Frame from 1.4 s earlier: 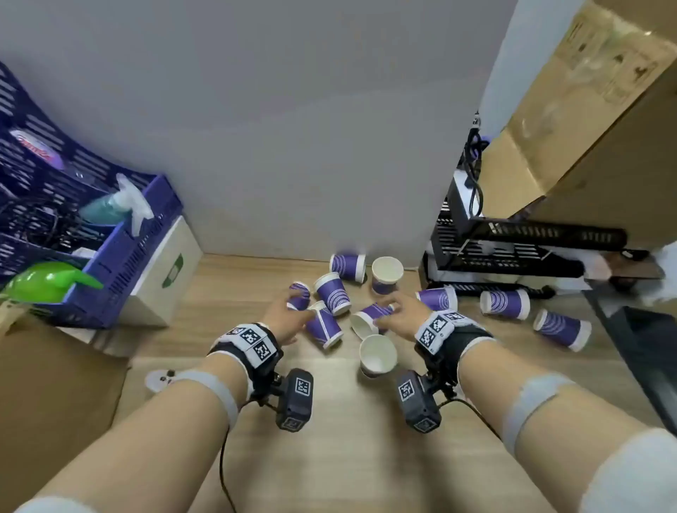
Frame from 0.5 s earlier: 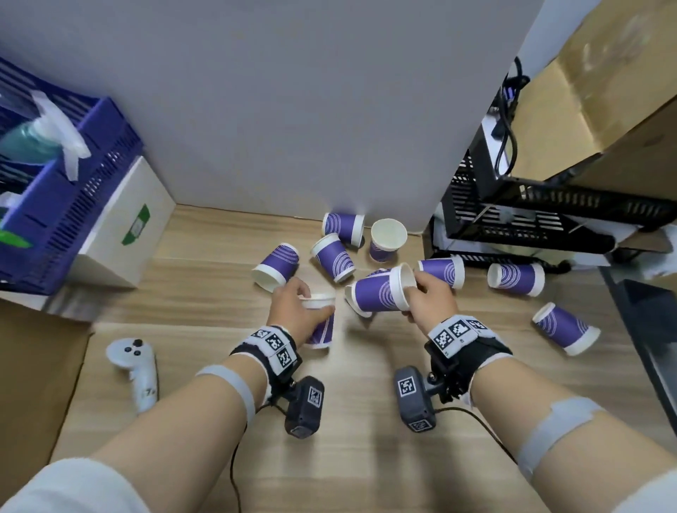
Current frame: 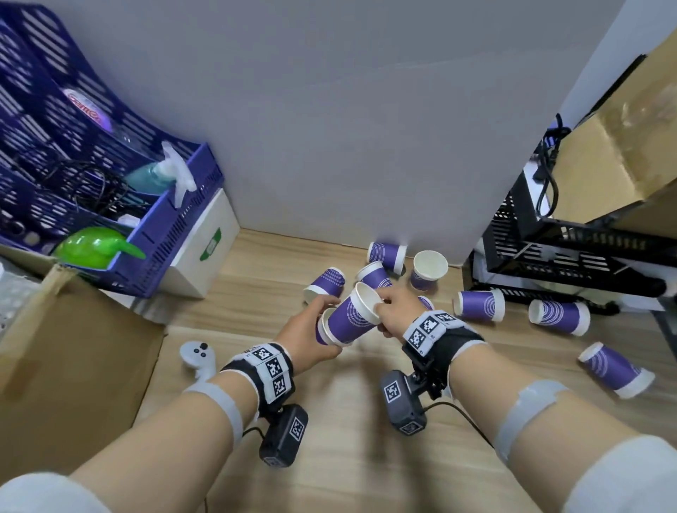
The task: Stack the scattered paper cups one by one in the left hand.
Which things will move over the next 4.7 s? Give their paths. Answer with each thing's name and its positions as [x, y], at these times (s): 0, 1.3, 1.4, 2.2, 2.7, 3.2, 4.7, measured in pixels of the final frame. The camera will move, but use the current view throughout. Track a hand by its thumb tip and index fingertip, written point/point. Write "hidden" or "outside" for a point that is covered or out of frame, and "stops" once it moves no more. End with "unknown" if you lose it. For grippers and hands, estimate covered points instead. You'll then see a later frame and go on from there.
purple paper cup: [327, 329] [278, 328] [283, 324] [347, 331] [360, 339] [400, 317] [329, 312]
purple paper cup: [352, 313] [282, 322] [286, 319] hidden hidden hidden hidden
purple paper cup: [325, 286] [328, 293] [326, 298] [355, 327] hidden hidden hidden
purple paper cup: [425, 304] [425, 304] [425, 304] [396, 320] [413, 314] [410, 311] hidden
purple paper cup: [427, 270] [427, 270] [427, 270] [427, 270] [427, 270] [427, 270] [335, 303]
left hand: [342, 351]/[339, 307] [294, 343]/[280, 315] [296, 341]/[284, 312] [362, 355]/[351, 317] [375, 362]/[361, 324] [416, 340]/[405, 302] [351, 326]/[327, 303]
right hand: [380, 309]/[360, 303] [349, 293]/[351, 290] [350, 294]/[349, 290] [394, 329]/[397, 313] [436, 310]/[424, 294] [425, 308]/[409, 287] [354, 301]/[346, 298]

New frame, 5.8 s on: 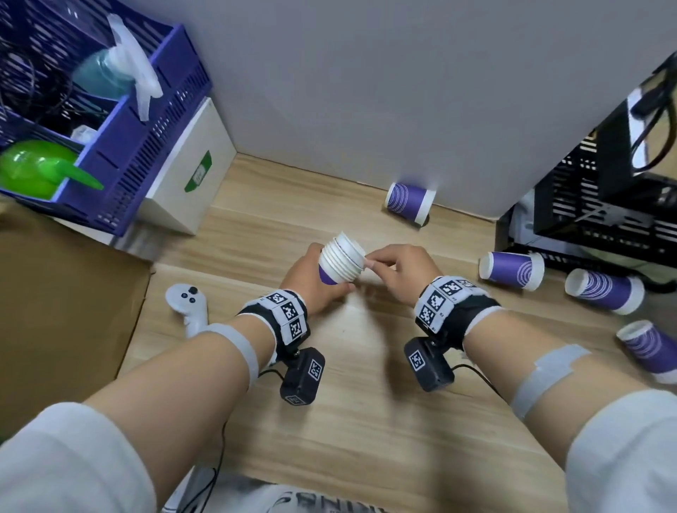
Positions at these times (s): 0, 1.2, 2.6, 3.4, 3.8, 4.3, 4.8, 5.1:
purple paper cup: [334, 267] [297, 284] [464, 308] [484, 294] [494, 303] [490, 309] [540, 330] [560, 341]
purple paper cup: [409, 202] [373, 208] hidden hidden hidden hidden hidden hidden
purple paper cup: [511, 270] [511, 270] [511, 270] [499, 284] hidden hidden hidden hidden
purple paper cup: [604, 290] [604, 290] [604, 290] [604, 290] [598, 285] [554, 275] [541, 314] hidden
left hand: [353, 287]/[329, 257] [321, 300]/[294, 274] [480, 336]/[459, 297] [499, 325]/[478, 285] [511, 329]/[490, 291] [506, 336]/[484, 297] [559, 363]/[536, 316] [576, 374]/[554, 326]
right hand: [367, 262]/[362, 265] [369, 229]/[369, 213] [535, 310]/[540, 298] [539, 302]/[523, 298] [617, 306]/[631, 300] [604, 299]/[596, 298] [588, 347]/[569, 336] outside

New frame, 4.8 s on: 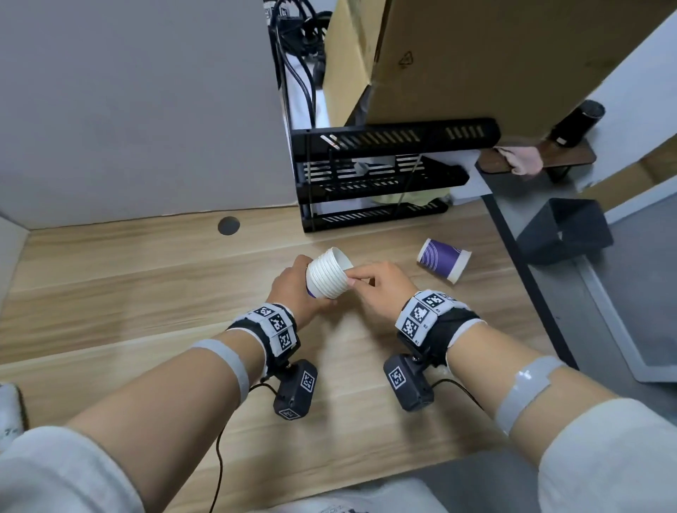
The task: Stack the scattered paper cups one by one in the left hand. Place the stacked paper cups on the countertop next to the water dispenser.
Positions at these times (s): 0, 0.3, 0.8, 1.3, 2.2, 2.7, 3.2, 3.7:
purple paper cup: [319, 281] [343, 284] [327, 295] [297, 300] [461, 486] outside outside outside
purple paper cup: [443, 260] [442, 258] [377, 263] [321, 280] hidden hidden hidden hidden
left hand: [340, 302]/[317, 271] [359, 305]/[339, 274] [343, 315]/[324, 286] [315, 323]/[297, 288] outside/[468, 465] outside outside outside
right hand: [350, 280]/[340, 277] [443, 272]/[460, 265] [407, 270]/[401, 275] [323, 268]/[329, 257] [451, 507]/[491, 460] outside unknown

